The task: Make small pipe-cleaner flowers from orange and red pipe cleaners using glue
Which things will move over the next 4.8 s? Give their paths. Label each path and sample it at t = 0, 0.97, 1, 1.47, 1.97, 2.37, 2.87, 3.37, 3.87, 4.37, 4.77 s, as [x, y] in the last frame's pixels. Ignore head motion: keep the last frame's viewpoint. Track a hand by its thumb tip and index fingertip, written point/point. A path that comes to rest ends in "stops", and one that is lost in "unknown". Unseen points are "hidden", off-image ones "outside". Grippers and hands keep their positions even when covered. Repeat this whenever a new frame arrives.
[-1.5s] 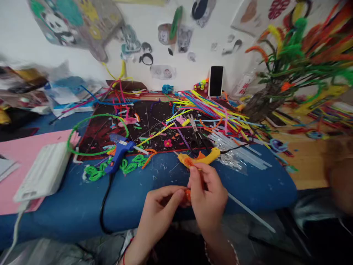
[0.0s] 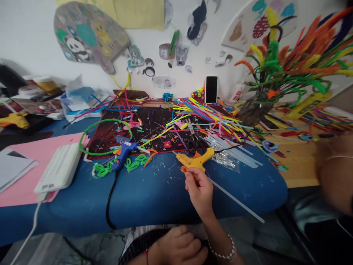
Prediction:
orange pipe cleaner with a folded tip and long stem: [184, 169] [175, 181] [177, 183] [184, 209] [183, 211] [183, 208] [184, 210] [182, 214] [180, 208] [177, 212] [179, 210]
left hand: [200, 254]/[206, 251] [175, 190]/[175, 175] [177, 196]/[174, 173] [141, 204]/[152, 210] [178, 206]/[182, 209] [178, 207]/[181, 211] [145, 175]/[144, 178] [158, 200]/[157, 205] [171, 211]/[180, 208] [174, 225]/[173, 195] [174, 214]/[176, 212]
right hand: [187, 173]/[185, 173] [183, 184]/[180, 182] [184, 186]/[181, 183] [195, 202]/[190, 208] [193, 213]/[187, 220] [191, 209]/[188, 215] [194, 207]/[191, 210] [192, 209]/[190, 214] [186, 211]/[185, 212] stops

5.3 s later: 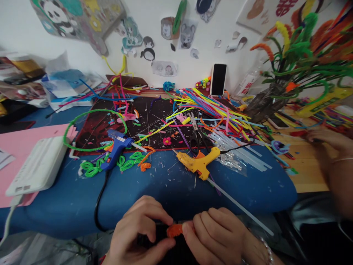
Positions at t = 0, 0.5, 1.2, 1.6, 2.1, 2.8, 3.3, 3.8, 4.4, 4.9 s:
orange pipe cleaner with a folded tip and long stem: [176, 230] [171, 228] [172, 206] [171, 202] [161, 202] [162, 176] stops
orange pipe cleaner coiled into petal loops: [145, 166] [145, 166] [145, 166] [145, 166] [145, 166] [145, 166] [145, 166] [141, 165] [162, 198] [166, 189]
left hand: [169, 234]/[156, 247] [157, 216]/[139, 223] [166, 211]/[172, 201] [164, 205]/[167, 198] [164, 202]/[168, 207] [131, 169]/[134, 178] [145, 170]/[144, 165] [139, 168]/[144, 163] [160, 187]/[164, 175] [163, 191]/[163, 186]
right hand: [187, 230]/[184, 229] [182, 233]/[182, 229] [178, 205]/[173, 210] [173, 203]/[169, 198] [173, 209]/[166, 199] [167, 178]/[164, 178] [165, 179]/[164, 177] [174, 189]/[169, 186] [168, 191]/[162, 187] [175, 187]/[172, 183]

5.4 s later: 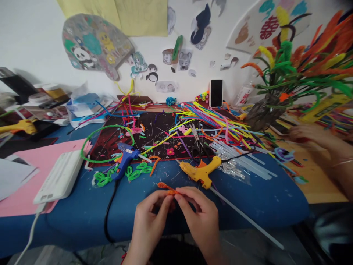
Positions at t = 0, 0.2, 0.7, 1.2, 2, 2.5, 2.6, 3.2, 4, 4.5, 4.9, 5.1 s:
orange pipe cleaner coiled into petal loops: [172, 193] [171, 192] [172, 191] [175, 192] [175, 187] [174, 189] [175, 190] [176, 186] [178, 190] [178, 191] [177, 191] [178, 188]
left hand: [171, 195]/[174, 199] [171, 196]/[173, 202] [171, 191]/[173, 203] [168, 192]/[174, 196] [178, 188]/[177, 188] [175, 192]/[177, 192] [176, 192]/[177, 193] [174, 187]/[175, 190] [175, 191]/[173, 190] [172, 192]/[176, 193] [170, 194]/[177, 194] [171, 191]/[177, 190]
right hand: [179, 195]/[175, 193] [179, 192]/[173, 192] [177, 189]/[173, 186] [177, 188]/[173, 186] [185, 197]/[177, 192] [182, 190]/[178, 188] [180, 189]/[178, 187] [182, 186]/[178, 183] [183, 192]/[179, 190] [184, 191]/[180, 194] [182, 190]/[179, 194] [182, 186]/[179, 190]

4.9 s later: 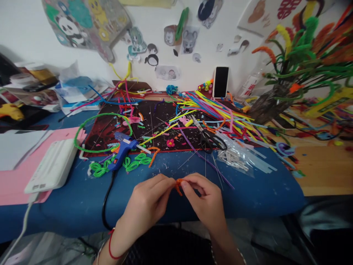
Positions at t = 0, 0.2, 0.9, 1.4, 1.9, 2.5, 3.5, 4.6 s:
orange pipe cleaner coiled into petal loops: [178, 184] [178, 181] [181, 179] [177, 182] [182, 195] [181, 196] [185, 193] [152, 190]
left hand: [170, 186]/[178, 187] [171, 184]/[178, 182] [176, 184]/[179, 174] [176, 178]/[175, 182] [176, 198]/[181, 200] [179, 196]/[179, 199] [182, 191]/[184, 199] [153, 187]/[156, 197]
right hand: [183, 183]/[180, 186] [183, 179]/[180, 183] [187, 179]/[184, 183] [182, 184]/[181, 184] [186, 196]/[185, 199] [186, 198]/[186, 202] [191, 195]/[194, 195] [167, 179]/[164, 174]

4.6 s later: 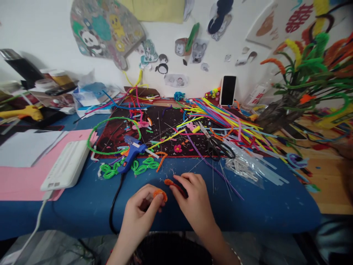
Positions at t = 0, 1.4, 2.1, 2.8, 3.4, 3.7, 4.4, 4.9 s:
orange pipe cleaner with a folded tip and long stem: [175, 185] [173, 201] [180, 210] [172, 205] [172, 206] [173, 204] [172, 196] [174, 187]
orange pipe cleaner coiled into petal loops: [161, 195] [173, 185] [175, 189] [174, 187] [177, 188] [180, 187] [184, 186] [181, 194]
left hand: [162, 193]/[164, 202] [170, 186]/[169, 185] [173, 189]/[174, 192] [173, 190]/[171, 185] [173, 190]/[172, 189] [173, 192]/[172, 191] [178, 198]/[180, 189] [175, 183]/[171, 182]
right hand: [175, 185]/[172, 180] [177, 186]/[176, 185] [177, 189]/[176, 190] [178, 190]/[178, 188] [180, 189]/[180, 189] [181, 188]/[180, 190] [187, 185]/[184, 191] [185, 190]/[181, 197]

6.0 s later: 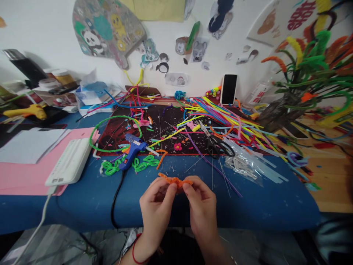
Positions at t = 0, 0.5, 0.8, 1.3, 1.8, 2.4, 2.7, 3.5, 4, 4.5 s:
orange pipe cleaner with a folded tip and long stem: [171, 180] [173, 179] [175, 174] [180, 182] [181, 198] [183, 186] [184, 185] [187, 189] stops
orange pipe cleaner coiled into petal loops: [183, 183] [183, 184] [184, 180] [184, 189] [176, 202] [185, 189] [188, 188] [186, 189] stops
left hand: [174, 183]/[177, 186] [173, 185]/[175, 179] [175, 189]/[180, 184] [176, 193]/[181, 186] [173, 197]/[181, 195] [178, 190]/[184, 192] [178, 190]/[184, 189] [189, 194]/[190, 191] [186, 189]/[188, 190] [186, 188]/[185, 191]
right hand: [183, 184]/[183, 187] [180, 186]/[180, 188] [183, 180]/[180, 184] [186, 190]/[183, 197] [183, 200]/[182, 210] [184, 191]/[184, 194] [185, 187]/[184, 190] [189, 189]/[190, 188] [191, 184]/[188, 185] [196, 186]/[188, 185]

